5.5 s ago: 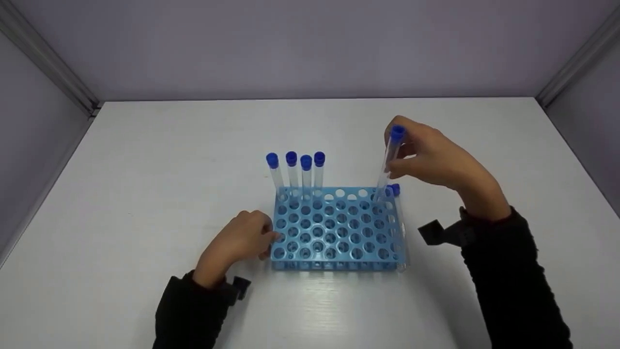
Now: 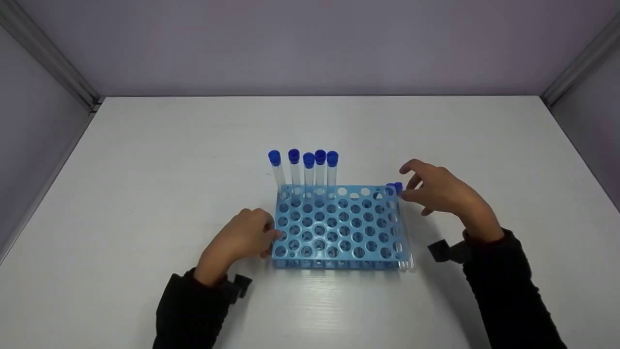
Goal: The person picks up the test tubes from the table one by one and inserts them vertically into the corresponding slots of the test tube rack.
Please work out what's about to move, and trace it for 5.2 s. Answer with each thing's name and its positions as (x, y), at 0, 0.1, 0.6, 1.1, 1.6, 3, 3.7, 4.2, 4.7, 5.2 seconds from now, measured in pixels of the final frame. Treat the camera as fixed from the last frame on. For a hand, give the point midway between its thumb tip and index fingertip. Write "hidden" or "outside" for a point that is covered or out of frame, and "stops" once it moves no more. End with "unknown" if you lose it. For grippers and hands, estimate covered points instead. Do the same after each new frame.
clear test tube with blue cap: (406, 227) (406, 227) (406, 227) (406, 227) (407, 226) (412, 227) (418, 221) (422, 215) (424, 209) (427, 200)
right hand: (400, 183) (402, 185) (404, 195) (403, 201) (403, 203) (406, 204) (412, 196) (414, 193) (418, 188) (424, 187)

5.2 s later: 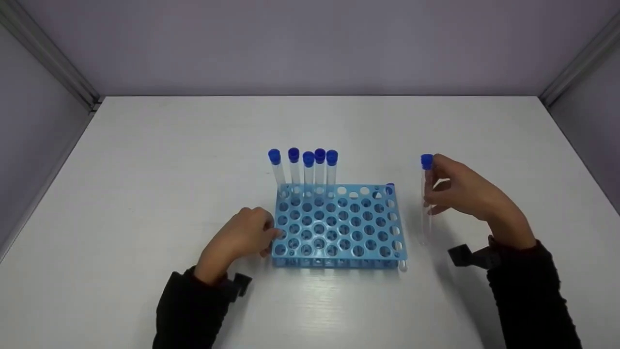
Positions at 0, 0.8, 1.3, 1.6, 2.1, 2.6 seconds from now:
clear test tube with blue cap: (426, 200) (427, 194) (429, 180) (424, 168) (409, 162) (385, 161)
right hand: (424, 186) (425, 185) (426, 173) (421, 163) (406, 155) (382, 154)

